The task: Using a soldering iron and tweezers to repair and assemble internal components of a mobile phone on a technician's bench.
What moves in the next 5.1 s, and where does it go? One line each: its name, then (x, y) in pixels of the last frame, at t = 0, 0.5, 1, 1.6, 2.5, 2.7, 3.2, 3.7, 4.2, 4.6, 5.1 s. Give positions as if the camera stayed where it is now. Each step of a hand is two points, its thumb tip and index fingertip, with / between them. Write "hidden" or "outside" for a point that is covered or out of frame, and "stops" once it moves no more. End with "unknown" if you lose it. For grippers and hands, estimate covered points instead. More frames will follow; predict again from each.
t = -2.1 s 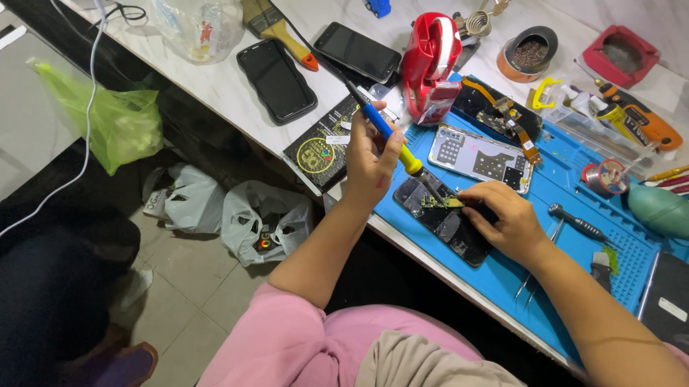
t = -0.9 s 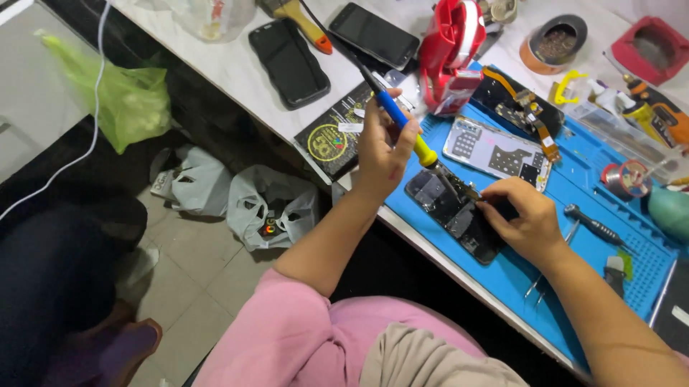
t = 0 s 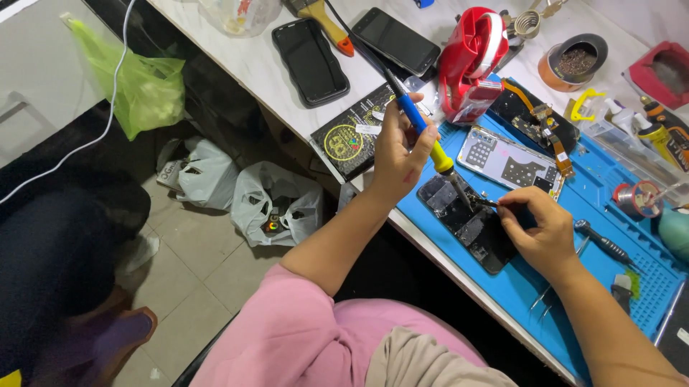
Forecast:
blue and yellow soldering iron: (424, 131) (425, 130) (425, 131) (426, 132) (343, 105) (339, 107) (345, 108) (386, 126) (404, 127) (399, 124) (397, 123)
small narrow circuit board: (482, 200) (481, 199) (481, 199) (482, 200) (503, 178) (499, 179) (497, 180) (491, 187) stops
left hand: (433, 126)/(422, 98) (432, 126)/(423, 99) (433, 127)/(423, 98) (433, 125)/(423, 96) (339, 95)/(322, 73) (335, 99)/(315, 74) (343, 102)/(322, 77) (385, 116)/(367, 89) (406, 120)/(386, 94) (402, 116)/(379, 91) (402, 117)/(377, 91)
right hand: (502, 207)/(501, 203) (500, 206)/(499, 201) (499, 206)/(497, 199) (499, 206)/(497, 202) (521, 199)/(524, 194) (517, 201)/(520, 196) (516, 202)/(518, 197) (509, 205)/(511, 200) stops

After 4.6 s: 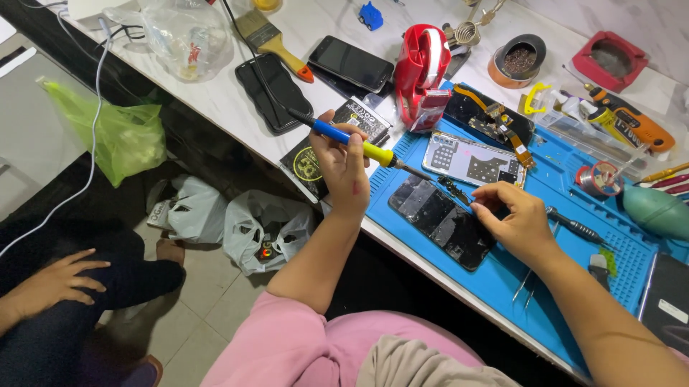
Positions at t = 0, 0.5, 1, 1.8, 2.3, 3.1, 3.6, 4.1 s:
blue and yellow soldering iron: (354, 143) (351, 142) (350, 141) (352, 142) (352, 141) (376, 141) (390, 146) (390, 146)
small narrow circuit board: (454, 190) (454, 191) (454, 190) (456, 191) (457, 193) (466, 193) (454, 213) (451, 216)
left hand: (354, 135)/(331, 115) (354, 137)/(329, 116) (352, 136)/(327, 115) (352, 137)/(331, 116) (352, 136)/(332, 116) (379, 136)/(360, 113) (395, 141)/(378, 115) (396, 141)/(379, 115)
right hand: (473, 205)/(473, 198) (473, 205)/(473, 200) (474, 204)/(473, 201) (477, 202)/(477, 200) (480, 203)/(479, 203) (486, 198)/(487, 197) (475, 202)/(472, 202) (470, 204)/(467, 202)

